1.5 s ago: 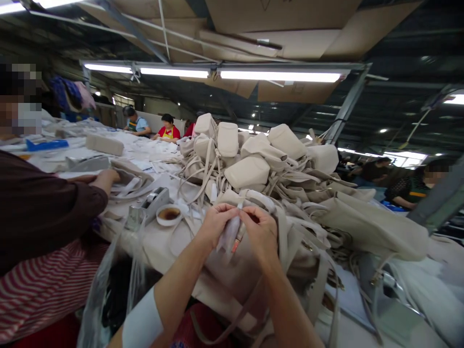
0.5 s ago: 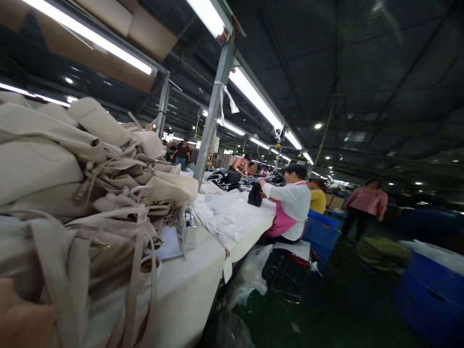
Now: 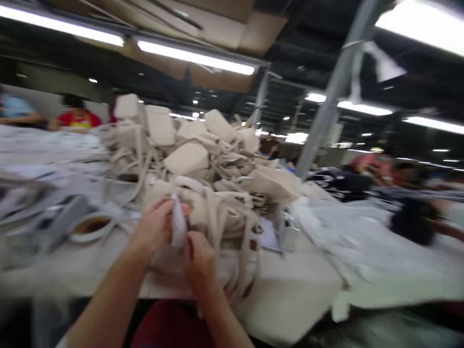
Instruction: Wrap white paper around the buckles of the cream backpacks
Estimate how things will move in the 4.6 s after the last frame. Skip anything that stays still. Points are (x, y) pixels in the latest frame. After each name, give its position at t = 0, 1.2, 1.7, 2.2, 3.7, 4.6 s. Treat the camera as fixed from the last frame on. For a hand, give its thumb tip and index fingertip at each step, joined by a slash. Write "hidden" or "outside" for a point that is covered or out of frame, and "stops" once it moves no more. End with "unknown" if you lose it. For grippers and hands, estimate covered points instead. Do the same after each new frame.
cream backpack: (190, 217) (187, 233) (186, 229) (189, 224) (190, 249) (190, 249)
white wrapping paper: (178, 224) (165, 230) (168, 228) (167, 228) (156, 236) (154, 239)
left hand: (185, 197)/(183, 202) (173, 205)/(169, 209) (177, 204)/(171, 206) (174, 203)/(170, 206) (156, 211)/(147, 217) (160, 214)/(151, 218)
right hand: (182, 248)/(173, 244) (298, 228)/(294, 229) (283, 209)/(287, 209) unknown

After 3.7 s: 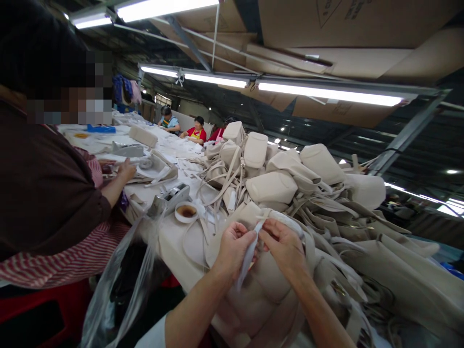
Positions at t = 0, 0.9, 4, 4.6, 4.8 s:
cream backpack: (257, 285) (258, 286) (193, 146) stops
left hand: (259, 233)/(245, 232) (259, 237)/(247, 235) (202, 248)/(207, 250) (219, 240)/(219, 247) (220, 244)/(221, 250)
right hand: (257, 231)/(257, 226) (267, 227)/(255, 226) (230, 164)/(232, 168) (321, 225)/(321, 229) (302, 258)/(301, 245)

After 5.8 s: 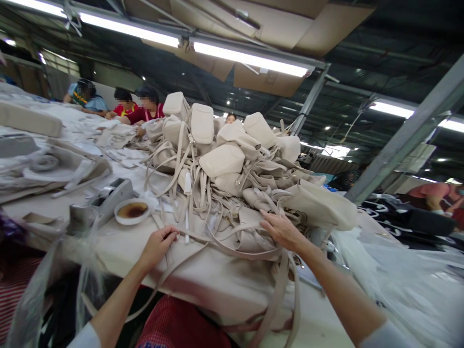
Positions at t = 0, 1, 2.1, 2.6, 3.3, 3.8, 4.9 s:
cream backpack: (255, 234) (261, 236) (198, 245) (243, 226) (203, 239) (210, 273) (214, 260)
left hand: (178, 233)/(178, 240) (176, 232)/(176, 237) (168, 229)/(172, 234) (167, 207)/(170, 212) (205, 185)/(214, 159) (205, 214)/(211, 211) (204, 209)/(208, 212)
right hand: (264, 222)/(260, 213) (379, 341)/(344, 314) (208, 196)/(223, 200) (241, 159)/(245, 169) (201, 173)/(203, 178) (220, 236)/(221, 232) (303, 224)/(303, 228)

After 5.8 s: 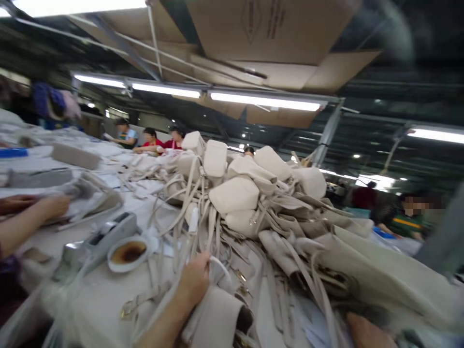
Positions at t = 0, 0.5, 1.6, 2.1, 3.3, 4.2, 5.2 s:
cream backpack: (216, 317) (210, 343) outside outside outside outside outside
left hand: (203, 263)/(209, 268) (204, 264)/(212, 258) (209, 247)/(221, 242) (208, 273)/(218, 260) (230, 312)/(237, 311) (234, 345)/(228, 336) (242, 333)/(230, 333)

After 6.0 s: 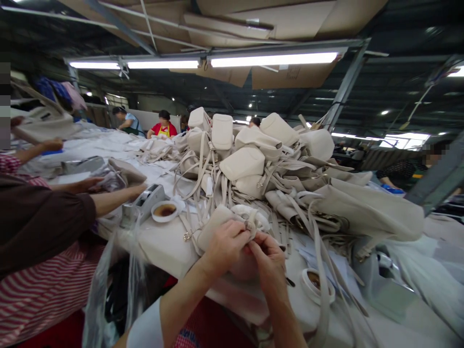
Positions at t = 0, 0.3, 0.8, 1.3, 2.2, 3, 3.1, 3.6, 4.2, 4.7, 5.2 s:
cream backpack: (233, 244) (236, 243) (239, 245) (238, 244) (234, 245) (239, 245) (237, 249) (233, 245) (238, 227) (238, 229) (238, 225)
left hand: (249, 239)/(254, 242) (248, 246)/(250, 241) (247, 231)/(243, 237) (252, 244)/(248, 245) (253, 244)/(250, 244) (253, 228)/(252, 231) (254, 239)/(252, 241) (256, 249)/(251, 257) (256, 234)/(251, 245) (263, 238)/(261, 249) (259, 239)/(259, 251)
right hand: (249, 239)/(249, 237) (254, 238)/(253, 236) (251, 244)/(250, 243) (250, 243)/(248, 242) (254, 248)/(250, 250) (246, 268)/(242, 273) (243, 276)/(233, 272) (235, 269)/(229, 265) (245, 253)/(239, 247) (323, 276)/(313, 267) (332, 269)/(328, 275)

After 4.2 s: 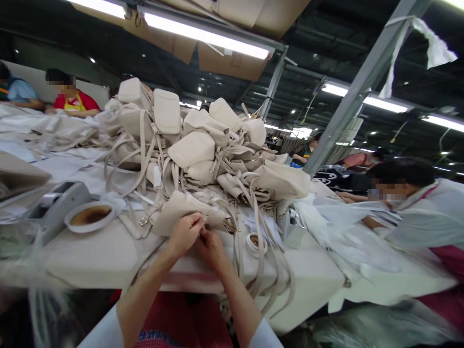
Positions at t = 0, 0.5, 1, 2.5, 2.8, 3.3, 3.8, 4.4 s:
cream backpack: (190, 217) (189, 220) (189, 215) (188, 227) (186, 229) (188, 229) (188, 230) (189, 233)
white wrapping paper: hidden hidden hidden (214, 302) (208, 293) (207, 283) (203, 296) (200, 301)
left hand: (207, 220)/(203, 232) (214, 222)/(213, 232) (210, 224)/(211, 235) (214, 236)/(208, 248) (214, 249)/(212, 255) (212, 262)/(209, 254) (203, 269)/(198, 256) (192, 261)/(201, 269)
right hand: (199, 240)/(193, 236) (259, 239)/(253, 234) (265, 232)/(263, 236) (223, 302)/(222, 280) (214, 297)/(224, 263) (218, 280)/(215, 269) (209, 283)/(216, 263) (204, 295)/(221, 261)

